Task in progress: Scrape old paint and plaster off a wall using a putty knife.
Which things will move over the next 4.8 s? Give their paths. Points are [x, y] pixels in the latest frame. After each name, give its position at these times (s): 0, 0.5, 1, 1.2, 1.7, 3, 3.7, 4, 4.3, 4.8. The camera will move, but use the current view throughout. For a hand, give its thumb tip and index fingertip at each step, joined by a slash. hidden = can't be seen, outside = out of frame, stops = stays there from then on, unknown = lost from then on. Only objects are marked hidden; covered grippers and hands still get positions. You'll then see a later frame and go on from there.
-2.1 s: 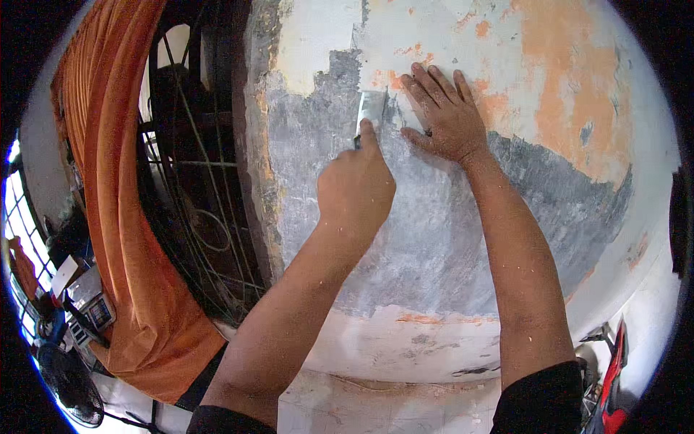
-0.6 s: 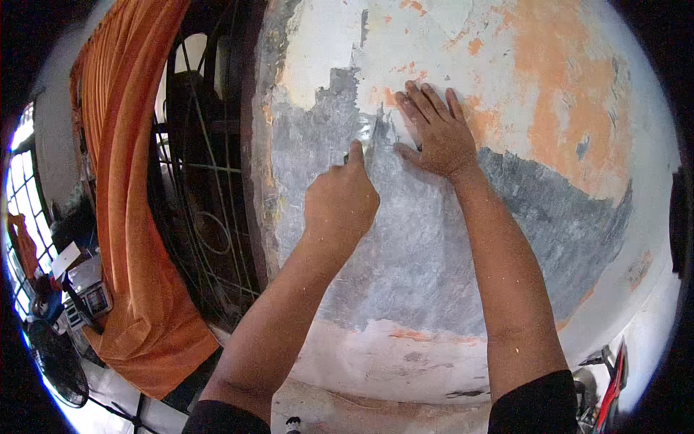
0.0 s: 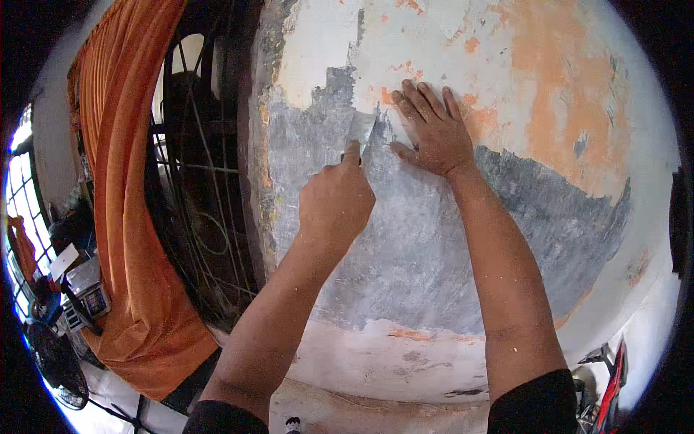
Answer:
metal putty knife with black and yellow handle: [358, 139] [353, 119] [358, 142] [356, 119] [360, 130] [361, 103] [355, 113] [363, 137] [361, 126] [355, 136]
left hand: [353, 175]/[349, 139] [348, 163]/[342, 131] [352, 181]/[346, 146] [349, 162]/[342, 128] [356, 167]/[349, 137] [359, 144]/[349, 116] [353, 160]/[344, 134] [362, 180]/[351, 153] [356, 162]/[349, 131] [348, 178]/[341, 145]

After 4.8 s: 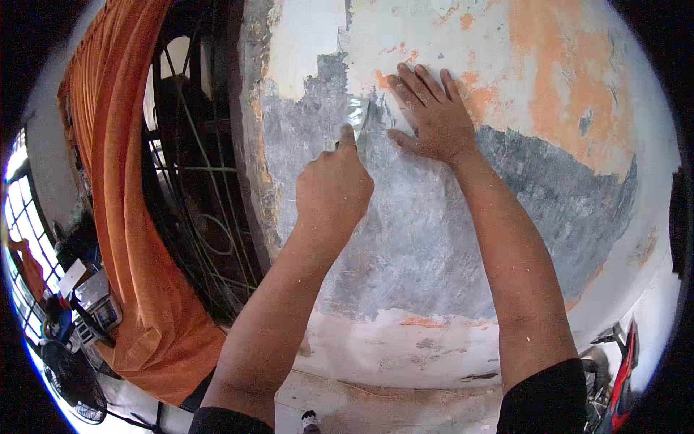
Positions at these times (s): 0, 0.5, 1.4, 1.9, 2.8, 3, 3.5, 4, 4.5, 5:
metal putty knife with black and yellow handle: [351, 124] [345, 95] [351, 112] [354, 125] [352, 100] [361, 133] [359, 114] [360, 89] [364, 116] [369, 135]
left hand: [348, 168]/[338, 134] [341, 137]/[334, 110] [346, 154]/[338, 119] [351, 168]/[341, 135] [355, 140]/[346, 114] [361, 179]/[350, 144] [358, 158]/[345, 124] [362, 121]/[355, 94] [365, 157]/[354, 127] [374, 181]/[363, 152]
right hand: [391, 131]/[393, 75] [389, 132]/[388, 77] [389, 132]/[391, 77] [390, 134]/[392, 78] [385, 132]/[387, 77] [391, 132]/[395, 77] [383, 135]/[387, 77] [384, 139]/[387, 77] [399, 152]/[397, 87] [398, 147]/[400, 83]

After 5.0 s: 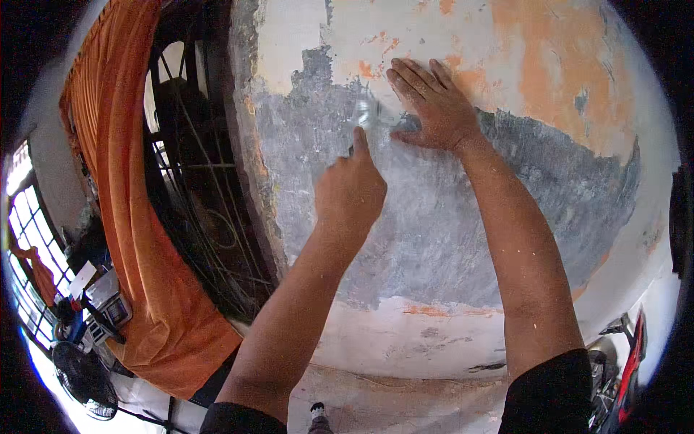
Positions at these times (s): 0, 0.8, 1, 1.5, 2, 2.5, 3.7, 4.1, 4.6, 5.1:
metal putty knife with black and yellow handle: [361, 125] [367, 103] [374, 142] [375, 151] [372, 121] [371, 114] [397, 142] [394, 144] [399, 135] [394, 167]
left hand: [368, 169]/[357, 141] [370, 143]/[359, 115] [376, 178]/[364, 150] [380, 191]/[368, 163] [377, 161]/[364, 129] [375, 156]/[361, 122] [353, 127]/[375, 94] [354, 120]/[373, 90] [353, 119]/[375, 89] [359, 120]/[371, 92]
right hand: [393, 135]/[390, 72] [395, 140]/[391, 76] [395, 142]/[394, 76] [395, 142]/[393, 74] [398, 142]/[394, 73] [396, 146]/[394, 91] [389, 184]/[400, 157] [389, 188]/[402, 161] [393, 182]/[406, 158] [388, 198]/[403, 178]

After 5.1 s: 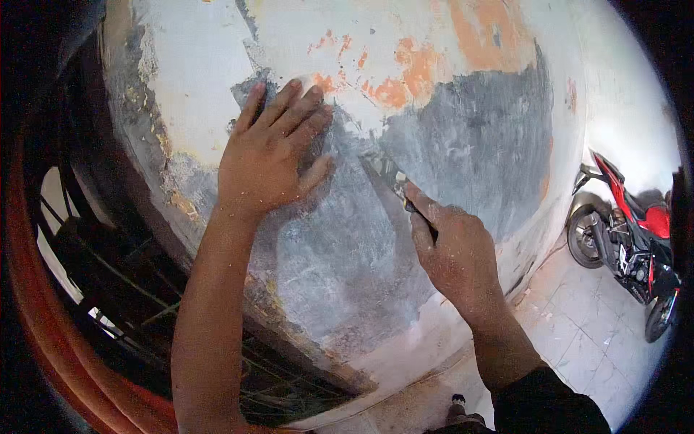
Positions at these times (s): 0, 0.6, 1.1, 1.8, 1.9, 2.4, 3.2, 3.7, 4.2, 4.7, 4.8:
metal putty knife with black and yellow handle: [399, 182] [402, 150] [416, 171] [414, 160] [412, 165] [418, 172] [396, 142] [392, 167] [396, 176] [378, 135] [387, 159]
right hand: [416, 217]/[413, 188] [423, 194]/[420, 164] [435, 205]/[431, 175] [436, 200]/[430, 171] [436, 202]/[432, 174] [438, 209]/[435, 180] [417, 186]/[413, 153] [416, 204]/[407, 172] [416, 213]/[410, 185] [406, 177]/[398, 147] [414, 194]/[406, 166]

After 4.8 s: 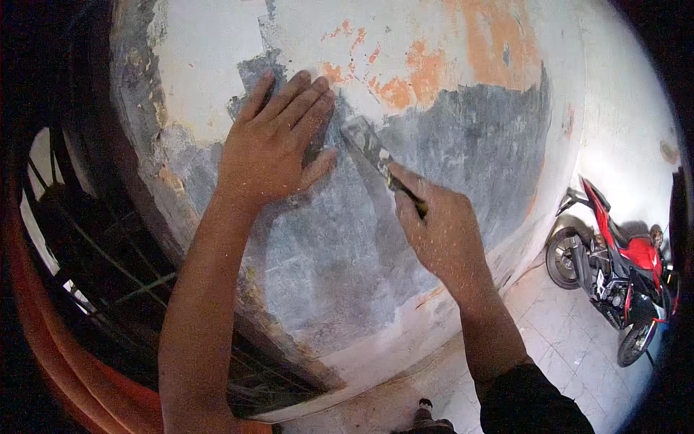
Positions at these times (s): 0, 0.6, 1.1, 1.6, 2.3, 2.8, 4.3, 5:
metal putty knife with black and yellow handle: [380, 159] [371, 145] [375, 159] [378, 179] [369, 179] [366, 176] [384, 182] [386, 178]
left hand: [327, 146]/[326, 97] [337, 157]/[326, 93] [334, 160]/[325, 93] [340, 162]/[325, 101] [335, 205]/[307, 158] [336, 209]/[307, 156] [335, 210]/[322, 148] [335, 212]/[322, 150]
right hand: [403, 197]/[398, 168] [394, 193]/[389, 161] [395, 203]/[392, 172] [396, 222]/[393, 189] [387, 226]/[385, 190] [384, 223]/[379, 186] [401, 226]/[399, 185] [402, 220]/[399, 188]

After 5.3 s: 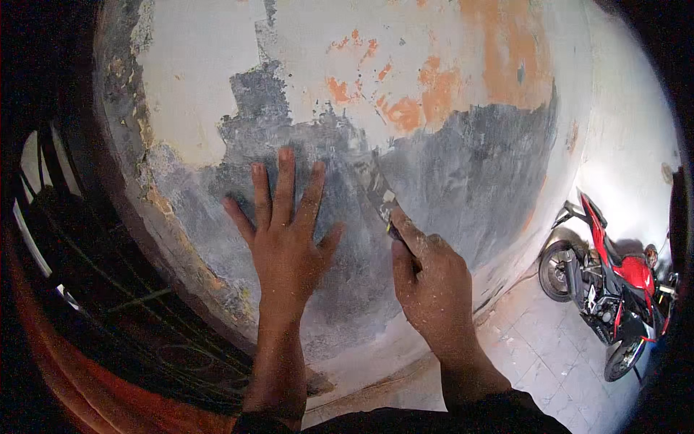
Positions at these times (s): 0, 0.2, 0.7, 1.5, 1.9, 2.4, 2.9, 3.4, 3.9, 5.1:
metal putty knife with black and yellow handle: [385, 201] [382, 174] [381, 176] [386, 204] [383, 204] [382, 178] [373, 203] [371, 187] [373, 188] [382, 213]
right hand: [402, 251]/[400, 219] [401, 219]/[399, 183] [397, 227]/[396, 188] [401, 245]/[401, 209] [400, 245]/[400, 211] [395, 236]/[398, 186] [391, 249]/[390, 212] [392, 238]/[390, 200] [395, 236]/[392, 197] [397, 259]/[398, 226]

